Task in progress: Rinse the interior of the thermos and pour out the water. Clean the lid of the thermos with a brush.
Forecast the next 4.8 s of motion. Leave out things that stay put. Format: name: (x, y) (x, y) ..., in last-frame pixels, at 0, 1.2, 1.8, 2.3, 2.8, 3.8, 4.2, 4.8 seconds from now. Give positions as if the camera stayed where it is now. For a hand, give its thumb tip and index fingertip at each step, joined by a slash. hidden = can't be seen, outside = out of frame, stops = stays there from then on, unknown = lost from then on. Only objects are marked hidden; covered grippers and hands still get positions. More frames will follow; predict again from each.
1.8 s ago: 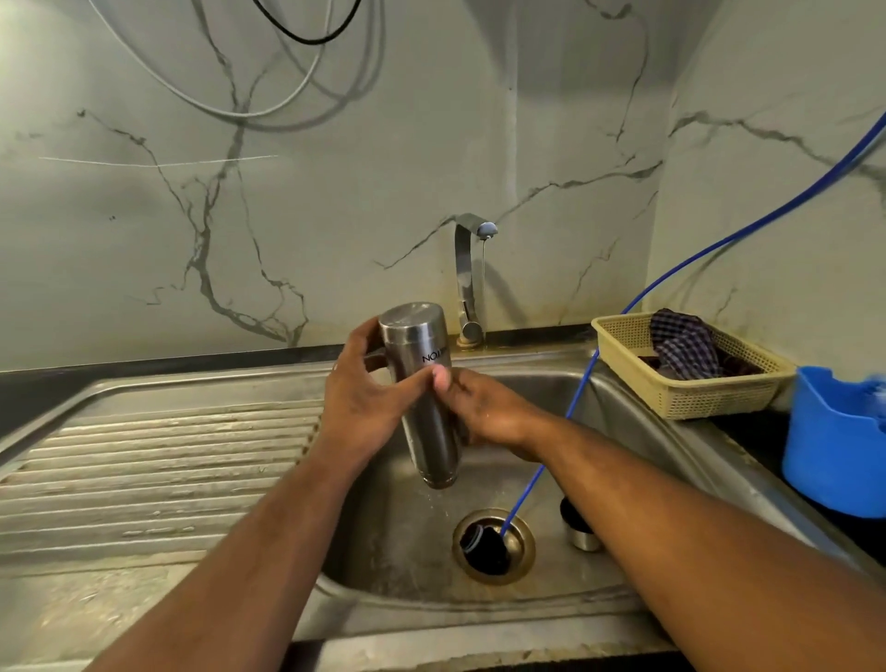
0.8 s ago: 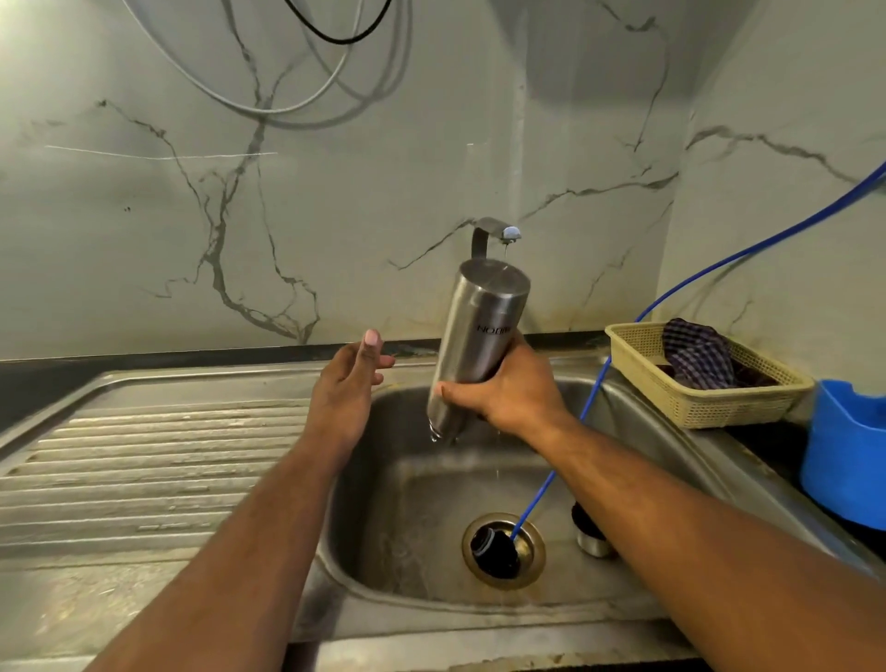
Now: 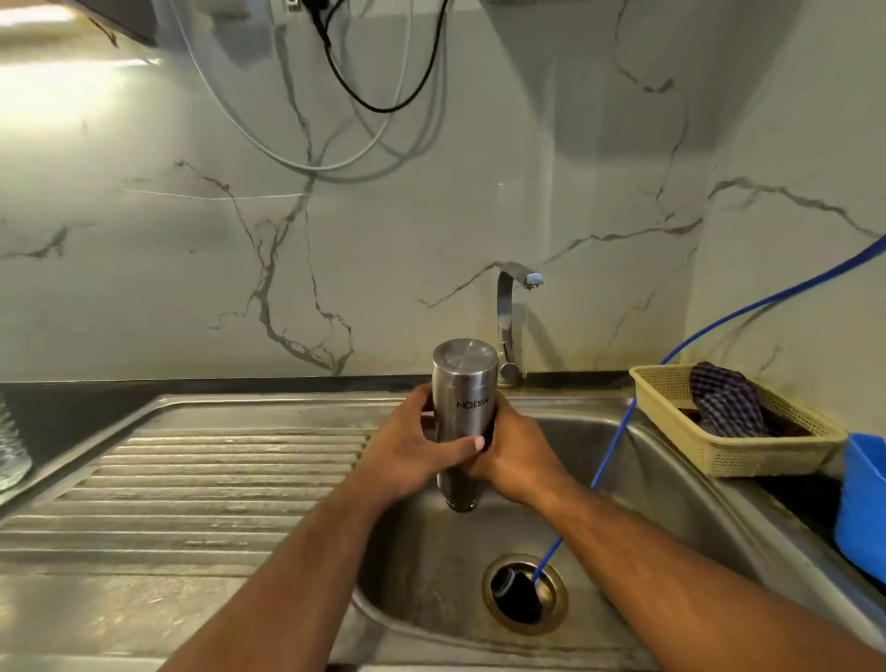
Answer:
stainless steel thermos: (464, 420) (252, 350) stops
blue and white bottle brush: hidden hidden hidden outside outside outside (731, 352) (631, 373)
left hand: (488, 442)/(448, 384) (272, 345)/(236, 337) (337, 347)/(273, 309) (563, 439)/(552, 419) (552, 497)/(551, 474) (537, 517)/(536, 500) (532, 526)/(529, 509) (603, 593)/(607, 561)
right hand: (446, 466)/(466, 400) (425, 461)/(428, 397) (439, 457)/(438, 403) (548, 385)/(543, 374) outside outside (689, 353)/(708, 347) (596, 382)/(611, 360)

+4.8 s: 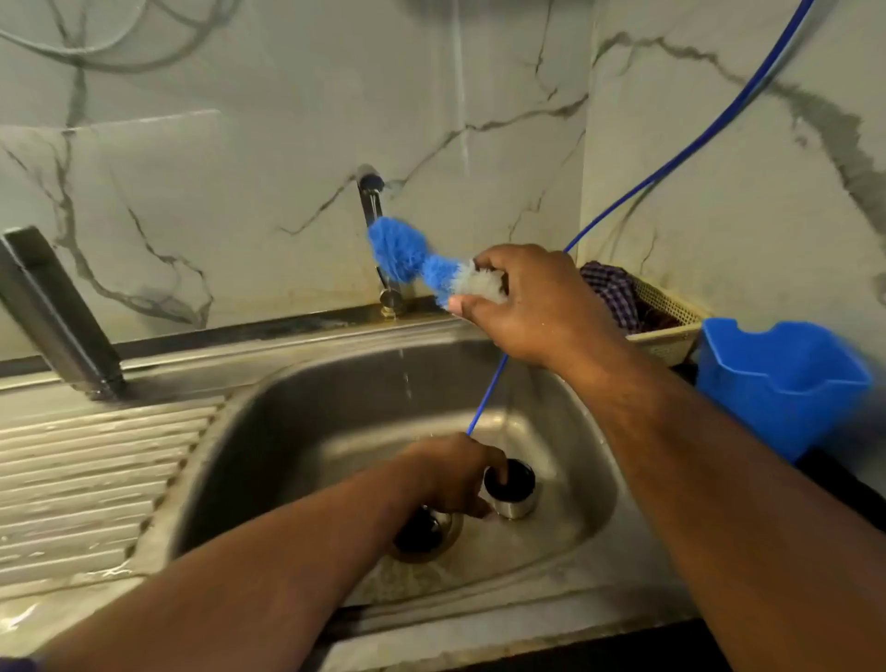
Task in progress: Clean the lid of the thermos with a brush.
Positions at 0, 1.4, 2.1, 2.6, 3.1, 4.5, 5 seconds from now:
steel cup-shaped thermos lid: (511, 488) (307, 336) (294, 345) (304, 343) (300, 338) (296, 347) (302, 330)
blue and white bottle brush: (478, 284) (374, 332) (369, 341) (363, 340) (370, 336) (356, 338) (376, 329)
left hand: (488, 513)/(496, 480) (292, 353)/(310, 335) (295, 345)/(319, 333) (311, 356)/(324, 348) (303, 352)/(320, 340) (306, 355)/(316, 339) (307, 352)/(311, 335)
right hand: (444, 300)/(468, 272) (388, 351)/(349, 286) (383, 355)/(345, 288) (364, 339)/(351, 291) (363, 337)/(351, 294) (359, 344)/(347, 301) (372, 333)/(362, 287)

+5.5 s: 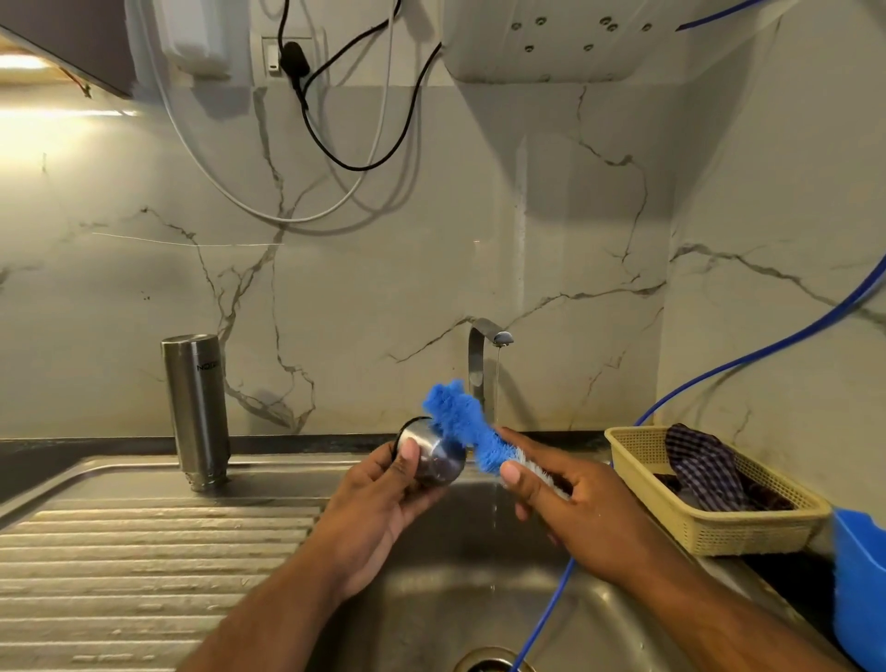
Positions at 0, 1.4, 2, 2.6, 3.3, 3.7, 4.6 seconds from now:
steel cup-shaped thermos lid: (432, 452) (379, 412) (382, 415) (383, 407) (441, 458) (433, 447) (411, 453)
blue and white bottle brush: (523, 466) (503, 485) (512, 450) (519, 453) (511, 457) (523, 461) (508, 471)
left hand: (415, 448)/(438, 445) (351, 422)/(379, 413) (361, 421)/(388, 415) (361, 413)/(387, 408) (432, 443)/(446, 435) (423, 445)/(437, 431) (384, 436)/(410, 431)
right hand: (511, 469)/(498, 427) (490, 491)/(479, 429) (495, 489)/(481, 428) (503, 489)/(478, 420) (503, 483)/(487, 414) (505, 475)/(494, 413) (494, 478)/(483, 413)

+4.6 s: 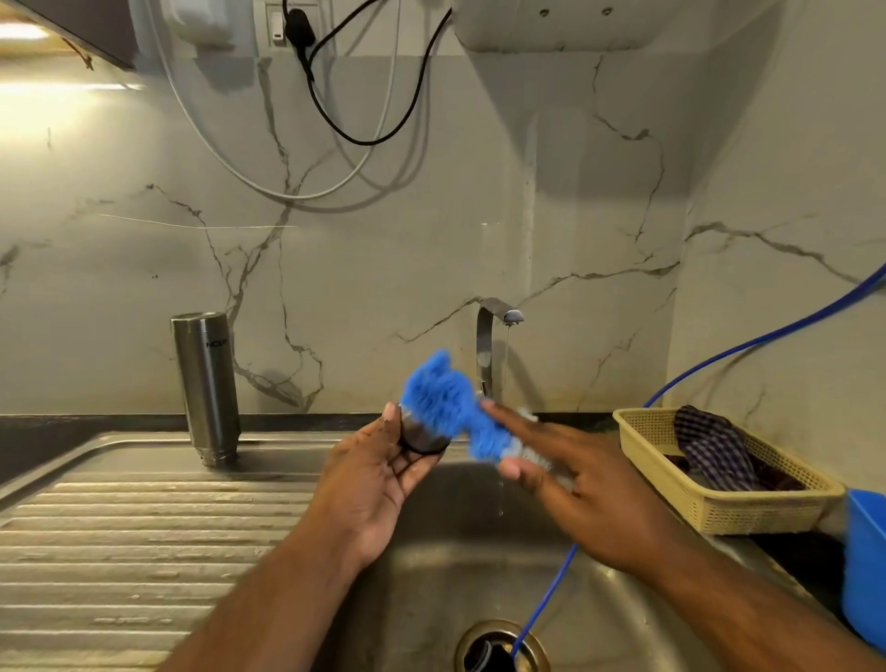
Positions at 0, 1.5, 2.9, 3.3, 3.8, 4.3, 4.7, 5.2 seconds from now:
steel cup-shaped thermos lid: (421, 430) (443, 433) (431, 427) (462, 436) (494, 462) (443, 396) (457, 411) (431, 395)
blue and white bottle brush: (519, 446) (519, 436) (526, 455) (533, 445) (541, 431) (526, 439) (517, 468) (489, 493)
left hand: (393, 412)/(419, 408) (413, 433)/(435, 425) (426, 448)/(439, 450) (454, 468)/(472, 467) (472, 463)/(491, 454) (415, 413)/(434, 402) (478, 447)/(475, 420) (436, 416)/(432, 399)
right hand: (504, 454)/(494, 389) (496, 458)/(491, 387) (501, 462)/(495, 406) (513, 456)/(505, 402) (517, 427)/(522, 365) (506, 427)/(508, 377) (509, 430)/(471, 461) (475, 454)/(458, 451)

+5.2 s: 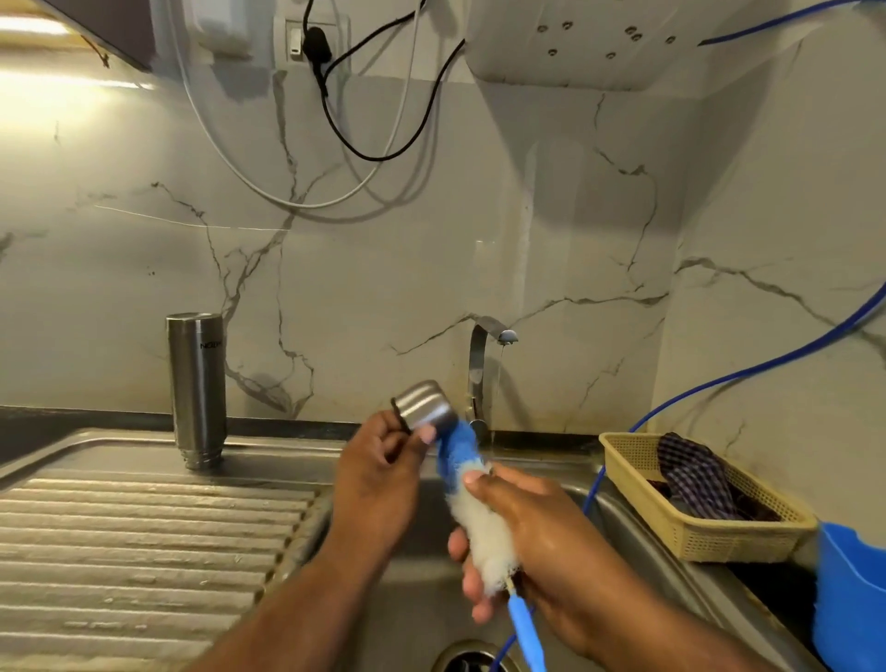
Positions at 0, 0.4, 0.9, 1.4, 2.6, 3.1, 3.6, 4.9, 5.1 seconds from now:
steel cup-shaped thermos lid: (425, 410) (414, 423) (406, 438) (405, 459) (405, 452) (414, 452) (422, 461) (408, 454) (420, 486)
blue and white bottle brush: (478, 510) (482, 469) (473, 477) (530, 456) (492, 481) (505, 488) (509, 494) (494, 489) (494, 510)
left hand: (429, 430)/(426, 414) (415, 426)/(426, 416) (402, 432)/(418, 424) (436, 493)/(398, 434) (412, 413)/(431, 431) (442, 442)/(444, 432) (466, 493)/(450, 445) (411, 404)/(431, 430) (459, 465)/(441, 466)
right hand: (466, 471)/(449, 467) (475, 457)/(484, 397) (464, 473)/(455, 415) (515, 471)/(507, 406) (485, 475)/(472, 426) (496, 472)/(484, 435) (496, 479)/(487, 458) (475, 503)/(467, 465) (482, 517)/(463, 460)

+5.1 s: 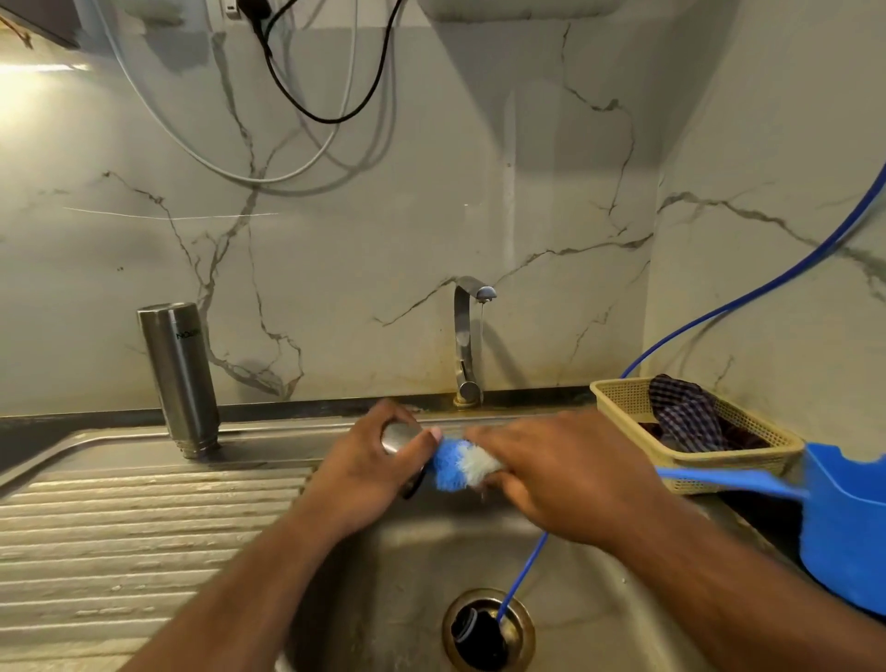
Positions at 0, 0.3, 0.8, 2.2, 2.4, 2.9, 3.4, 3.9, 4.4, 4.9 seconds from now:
steel cup-shaped thermos lid: (404, 449) (395, 418) (394, 448) (413, 468) (392, 445) (385, 450) (392, 465) (406, 472) (415, 480) (408, 474)
blue and white bottle brush: (479, 464) (487, 438) (493, 448) (497, 460) (471, 475) (466, 477) (476, 456) (489, 447) (492, 453) (472, 462)
left hand: (441, 424)/(425, 428) (381, 369)/(418, 405) (404, 389)/(428, 431) (424, 410)/(434, 435) (389, 398)/(405, 434) (383, 404)/(394, 443) (400, 419)/(407, 469) (418, 410)/(419, 434) (424, 414)/(431, 437) (415, 414)/(421, 438)
right hand: (467, 472)/(445, 418) (468, 455)/(456, 419) (481, 453)/(457, 418) (447, 462)/(451, 433) (422, 481)/(432, 460) (415, 490)/(421, 455) (465, 467)/(434, 431) (449, 443)/(463, 434) (455, 457)/(464, 441) (435, 474)/(451, 456)

